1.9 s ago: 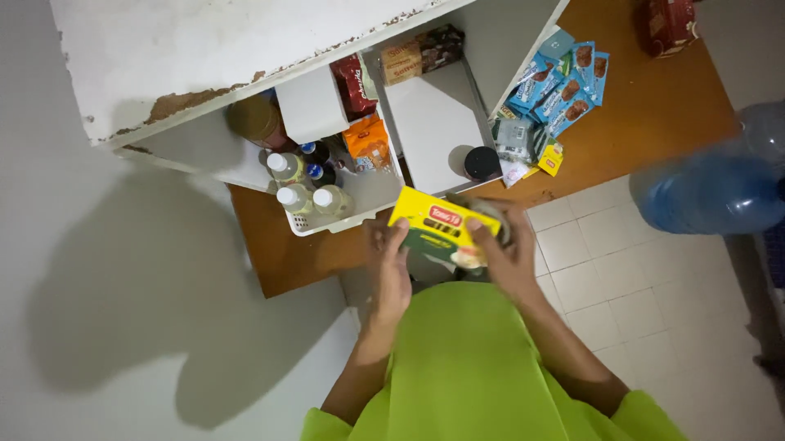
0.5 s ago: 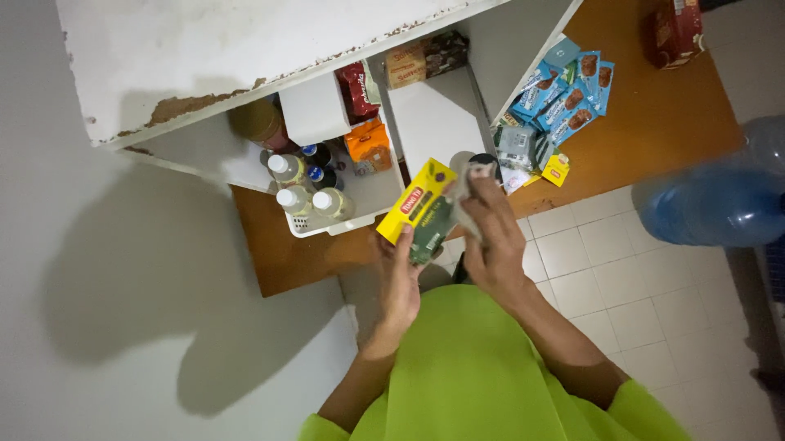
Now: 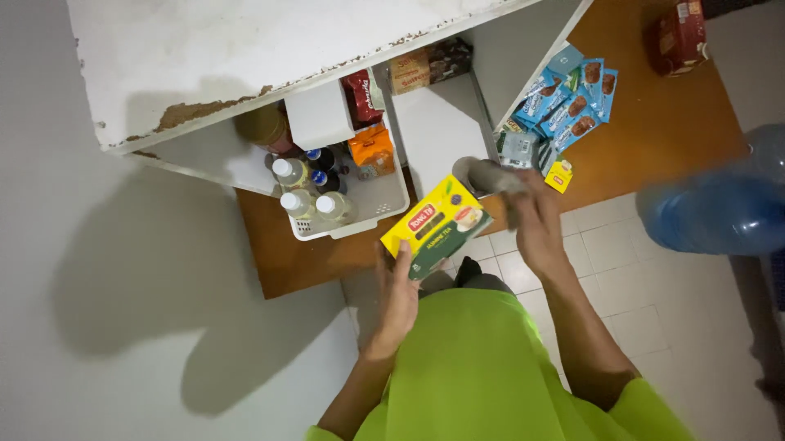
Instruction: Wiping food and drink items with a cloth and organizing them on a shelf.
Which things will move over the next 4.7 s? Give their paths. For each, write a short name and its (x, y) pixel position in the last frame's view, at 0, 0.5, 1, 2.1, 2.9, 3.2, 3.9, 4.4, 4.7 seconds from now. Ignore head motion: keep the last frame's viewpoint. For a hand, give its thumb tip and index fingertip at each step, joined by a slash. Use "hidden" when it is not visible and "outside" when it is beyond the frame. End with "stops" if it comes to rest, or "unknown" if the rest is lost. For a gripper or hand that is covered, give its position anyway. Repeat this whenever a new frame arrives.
yellow and green tea box: (435, 228) (469, 246) (451, 235) (493, 248) (420, 209) (436, 219) (427, 271) (427, 265) (437, 267)
grey wiping cloth: (493, 179) (536, 201) (477, 205) (475, 192) (439, 257) (443, 244) (452, 216) (496, 221) (484, 202)
left hand: (403, 243)/(398, 226) (466, 269)/(453, 244) (463, 250)/(422, 225) (481, 247)/(494, 238) (387, 214)/(418, 193) (397, 224)/(423, 209) (397, 269)/(421, 267) (413, 271)/(415, 244) (430, 281)/(420, 246)
right hand: (514, 195)/(501, 180) (527, 189)/(525, 194) (498, 229)/(487, 206) (510, 191)/(483, 188) (475, 281)/(453, 269) (494, 245)/(480, 215) (456, 219)/(435, 208) (512, 208)/(504, 203) (476, 228)/(486, 197)

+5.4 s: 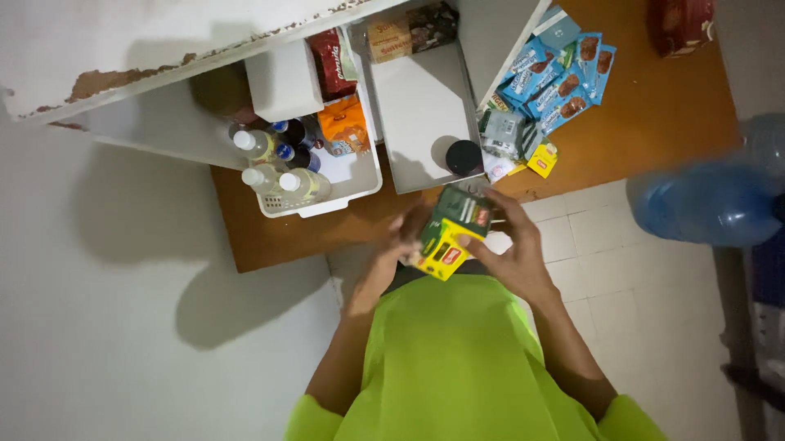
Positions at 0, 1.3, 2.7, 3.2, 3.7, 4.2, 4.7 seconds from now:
yellow and green tea box: (451, 233) (398, 99) (395, 97) (396, 97) (391, 66) stops
shallow white cardboard tray: (426, 113) (432, 146) (439, 151) (437, 149) (431, 144) (426, 112) (433, 118)
left hand: (416, 247)/(422, 208) (416, 218)/(412, 208) (419, 223)/(411, 214) (418, 222)/(414, 208) (417, 219)/(413, 209) (406, 183)/(405, 172) (411, 226)/(419, 223)
right hand: (460, 245)/(478, 192) (384, 126)/(416, 97) (381, 129)/(417, 106) (382, 132)/(414, 109) (403, 149)/(435, 119) (426, 201)/(442, 178) (451, 204)/(468, 186)

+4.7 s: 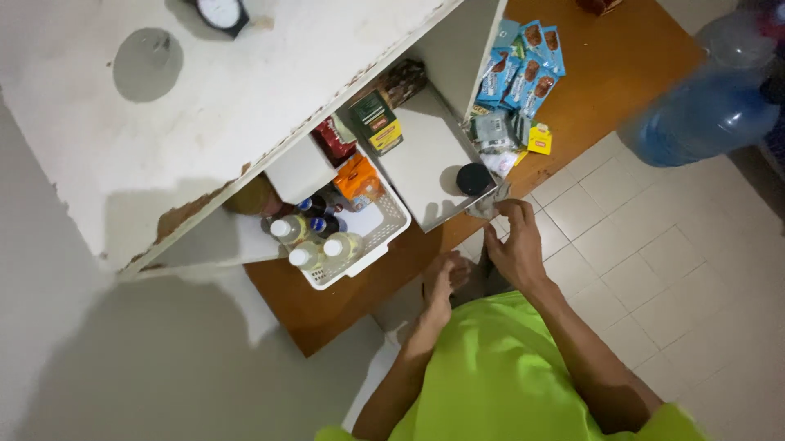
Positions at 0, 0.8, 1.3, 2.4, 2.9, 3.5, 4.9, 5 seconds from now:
grey wiping cloth: (487, 202) (487, 202) (487, 202) (487, 202) (491, 216) (511, 274) (476, 266) (478, 308)
red tea box: (601, 5) (601, 5) (631, 9) (488, 237) (455, 279) (473, 249) (442, 262) (443, 263)
left hand: (452, 261)/(458, 255) (612, 105)/(597, 97) (629, 91)/(613, 87) (510, 229)/(472, 201) (455, 279)/(467, 261) (471, 260)/(476, 243) (440, 312)/(453, 273) (421, 313)/(454, 272)
right hand: (488, 228)/(497, 206) (644, 52)/(660, 35) (636, 24)/outside (555, 237)/(553, 218) (492, 227)/(493, 205) (534, 273)/(533, 264) (481, 329)/(463, 311) (482, 325)/(465, 292)

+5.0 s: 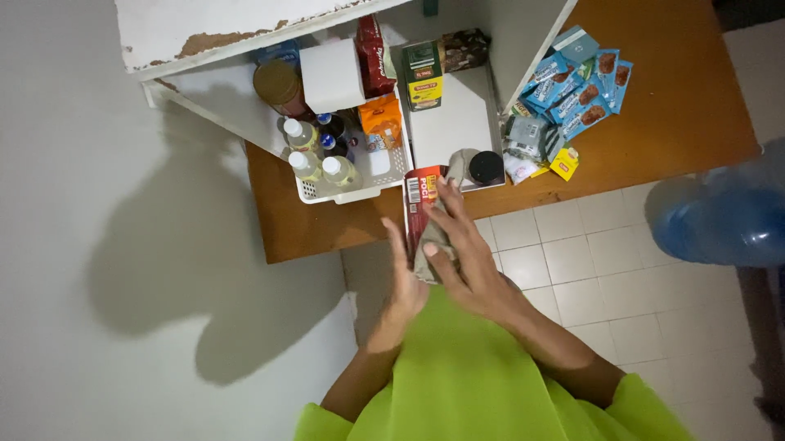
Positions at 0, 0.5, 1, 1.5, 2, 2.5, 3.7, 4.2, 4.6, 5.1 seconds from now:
grey wiping cloth: (435, 239) (455, 200) (478, 190) (465, 196) (468, 219) (431, 188) (454, 136) (423, 213) (446, 170) (431, 153)
red tea box: (424, 206) (434, 239) (445, 237) (441, 233) (425, 206) (423, 203) (433, 200) (413, 169) (421, 191) (417, 201)
left hand: (383, 229)/(430, 210) (422, 226)/(430, 210) (437, 220)/(439, 211) (419, 210)/(437, 214) (406, 200)/(405, 180) (397, 205)/(421, 201) (422, 190)/(424, 174) (387, 173)/(422, 172) (424, 185)/(421, 171) (389, 184)/(420, 170)
right hand: (431, 247)/(428, 208) (465, 225)/(442, 167) (472, 173)/(470, 131) (482, 185)/(474, 176) (449, 218)/(453, 188) (451, 237)/(438, 204) (444, 194)/(441, 151) (461, 266)/(425, 230) (467, 204)/(452, 175) (462, 217)/(431, 175)

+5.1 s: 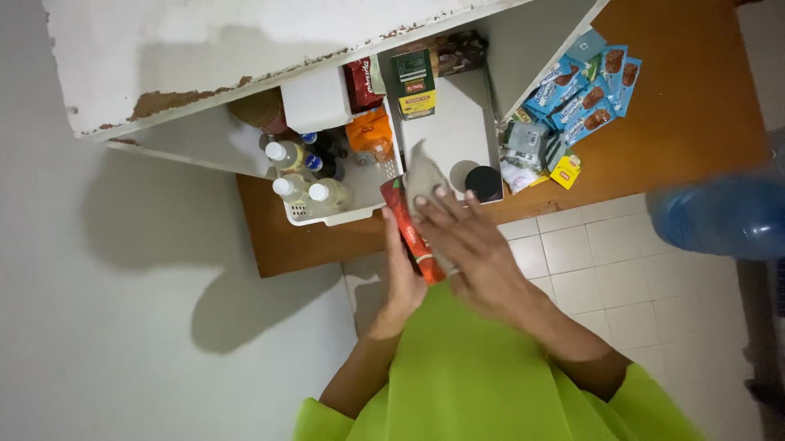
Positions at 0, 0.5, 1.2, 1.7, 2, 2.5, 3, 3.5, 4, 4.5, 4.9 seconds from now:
grey wiping cloth: (424, 190) (432, 192) (428, 193) (429, 181) (397, 232) (461, 223) (505, 213) (543, 205) (611, 146) (591, 162) (591, 162)
red tea box: (411, 230) (440, 263) (420, 233) (429, 254) (407, 205) (378, 222) (414, 234) (467, 206) (612, 179) (638, 167) (572, 181)
left hand: (381, 216)/(415, 195) (417, 228)/(435, 203) (375, 218)/(418, 203) (410, 227)/(428, 200) (372, 218)/(410, 205) (350, 214)/(385, 193) (391, 222)/(397, 202) (424, 205)/(427, 198) (537, 190)/(531, 186) (560, 189)/(546, 182) (485, 203)/(480, 184)
right hand: (457, 260)/(423, 222) (453, 246)/(424, 214) (442, 235)/(429, 209) (444, 216)/(422, 192) (426, 280)/(404, 263) (483, 251)/(465, 221) (443, 236)/(428, 199) (573, 215)/(560, 202) (590, 163)/(610, 145) (615, 179)/(612, 167) (525, 220)/(550, 169)

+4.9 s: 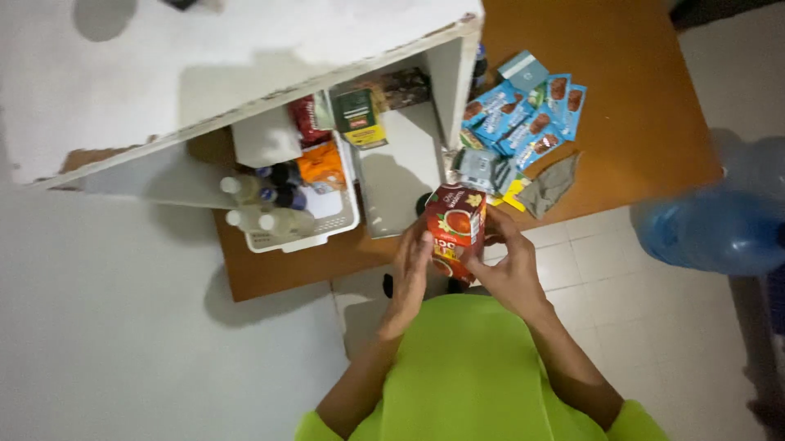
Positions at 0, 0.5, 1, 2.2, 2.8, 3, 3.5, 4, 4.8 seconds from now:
red tea box: (455, 230) (434, 178) (436, 152) (425, 140) (419, 117) (419, 117) (419, 117) (419, 117) hidden
shallow white cardboard tray: (399, 163) (399, 163) (405, 176) (402, 201) (397, 189) (398, 182) (402, 177) stops
small blue-grey box: (522, 71) (522, 71) (522, 71) (522, 71) (522, 71) (522, 71) (522, 71) (522, 71) (543, 66)
left hand: (424, 235)/(426, 215) (380, 240)/(388, 235) (395, 243)/(399, 240) (393, 271)/(397, 270) (399, 255)/(408, 257) (392, 248)/(400, 243) (391, 258)/(401, 259) (462, 230)/(465, 223) (548, 155)/(539, 146)
right hand: (458, 253)/(481, 203) (418, 207)/(455, 179) (422, 176)/(453, 156) (412, 167)/(440, 148) (430, 215)/(449, 192) (428, 232)/(445, 214) (437, 248)/(454, 233) (514, 181)/(524, 166) (529, 83)/(561, 56)

